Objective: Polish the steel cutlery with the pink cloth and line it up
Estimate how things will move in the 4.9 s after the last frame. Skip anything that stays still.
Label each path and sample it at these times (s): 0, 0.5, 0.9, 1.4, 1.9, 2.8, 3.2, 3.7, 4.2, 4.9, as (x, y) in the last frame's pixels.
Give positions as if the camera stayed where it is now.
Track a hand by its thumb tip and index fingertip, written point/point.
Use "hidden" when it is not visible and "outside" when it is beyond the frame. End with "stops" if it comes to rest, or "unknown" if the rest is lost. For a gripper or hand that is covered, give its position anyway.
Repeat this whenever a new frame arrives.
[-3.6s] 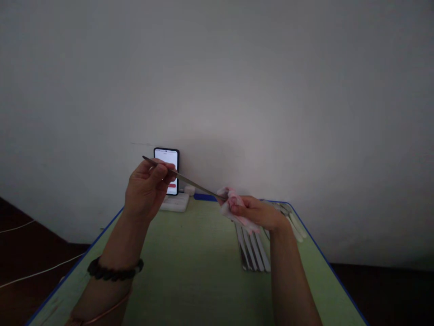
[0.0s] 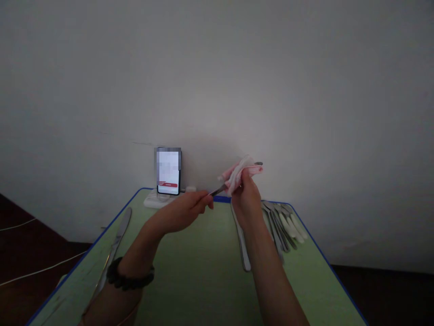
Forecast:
pink and white cloth: (240, 173) (239, 174) (240, 175) (238, 176) (229, 180) (226, 179) (246, 175) (228, 177) (256, 174) (245, 176)
left hand: (212, 197)/(212, 209) (209, 196)/(211, 202) (206, 196)/(208, 201) (208, 196)/(209, 205) (210, 199)/(212, 203) (208, 196)/(204, 212) (209, 200)/(207, 216) (213, 196)/(209, 212) (213, 202)/(206, 219) (214, 200)/(200, 218)
right hand: (243, 166)/(233, 170) (247, 165)/(235, 171) (247, 167)/(235, 175) (246, 167)/(235, 174) (236, 171)/(226, 176) (234, 171)/(220, 179) (255, 165)/(242, 169) (238, 169)/(220, 181) (268, 166)/(246, 169) (257, 167)/(238, 173)

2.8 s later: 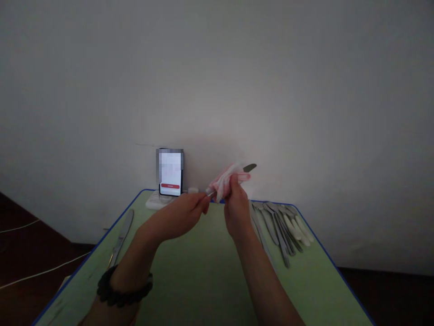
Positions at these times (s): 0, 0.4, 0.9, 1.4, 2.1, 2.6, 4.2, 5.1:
steel table knife: (218, 187) (222, 194) (222, 185) (222, 198) (221, 196) (224, 197) hidden (204, 208)
pink and white cloth: (228, 180) (248, 176) (229, 178) (258, 174) (247, 177) (258, 177) hidden (200, 226)
left hand: (209, 198)/(205, 214) (210, 202)/(208, 218) (215, 197)/(211, 214) (215, 204)/(208, 221) (216, 202)/(202, 220) (209, 205)/(192, 223) (201, 178)/(202, 169) (211, 187)/(203, 190)
right hand: (235, 172)/(222, 180) (257, 166)/(244, 170) (239, 169)/(222, 182) (270, 166)/(248, 170) (259, 167)/(240, 174) (271, 167)/(256, 170) unknown

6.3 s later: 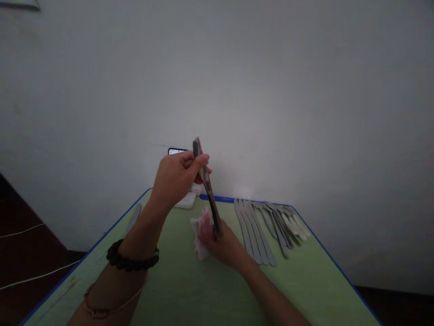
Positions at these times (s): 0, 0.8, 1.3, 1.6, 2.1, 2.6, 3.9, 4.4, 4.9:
steel table knife: (207, 187) (227, 237) (235, 234) (237, 230) (239, 230) (239, 230) (188, 244) (200, 234) (204, 236)
pink and white cloth: (203, 232) (193, 224) (193, 224) (193, 224) (193, 224) (193, 224) (219, 217) stops
left hand: (209, 155)/(206, 166) (228, 203)/(226, 204) (237, 230)/(228, 209) (240, 223)/(231, 207) (240, 224)/(234, 208) (229, 219)/(227, 217) (196, 232)/(198, 232) (207, 222)/(206, 222) (211, 226)/(206, 231)
right hand: (203, 232)/(205, 222) (251, 246)/(245, 239) (249, 249)/(245, 234) (249, 248)/(245, 234) (250, 247)/(243, 233) (245, 247)/(239, 232) (218, 223)/(217, 220) (215, 218)/(216, 217) (219, 215)/(219, 216)

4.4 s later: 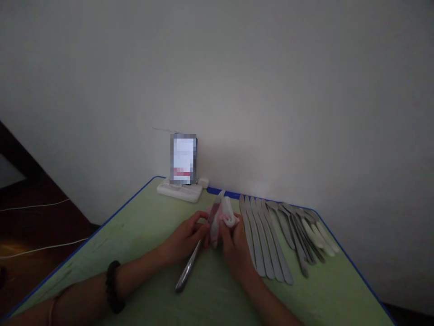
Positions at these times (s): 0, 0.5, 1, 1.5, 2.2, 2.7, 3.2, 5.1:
steel table knife: (203, 236) (207, 239) (212, 240) (210, 240) (211, 236) (212, 236) (211, 240) (210, 241)
left hand: (212, 223)/(212, 222) (216, 229)/(211, 233) (217, 240)/(214, 233) (217, 240)/(209, 233) (215, 241)/(205, 232) (214, 237)/(209, 228) (214, 242)/(206, 238) (214, 243)/(214, 236)

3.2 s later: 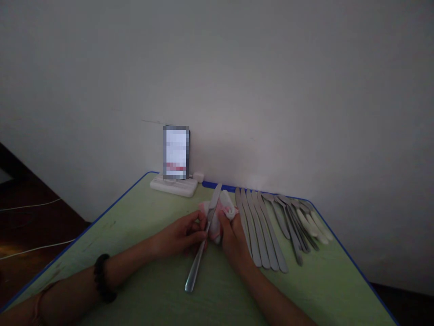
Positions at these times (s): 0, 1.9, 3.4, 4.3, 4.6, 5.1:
steel table knife: (205, 233) (204, 233) (215, 201) (214, 201) (229, 205) (214, 202)
pink and white cloth: (220, 213) (213, 215) (215, 195) (211, 200) (245, 181) (211, 200)
left hand: (209, 235)/(201, 231) (208, 235)/(209, 228) (204, 216)/(204, 231) (206, 225)/(205, 235) (209, 230)/(197, 246) (207, 223)/(196, 240)
right hand: (221, 209)/(220, 210) (219, 212)/(219, 211) (221, 186)/(216, 187) (217, 184)/(210, 190) (254, 167)/(241, 172) (217, 184)/(210, 199)

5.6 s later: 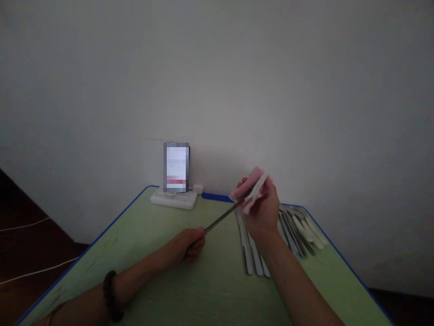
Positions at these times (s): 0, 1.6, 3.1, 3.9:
steel table knife: (229, 212) (229, 205) (233, 212) (218, 209)
pink and white cloth: (252, 188) (243, 186) (251, 187) hidden
left hand: (204, 226)/(195, 245) (210, 231)/(202, 251) (213, 242)/(196, 259) (212, 237)/(199, 255)

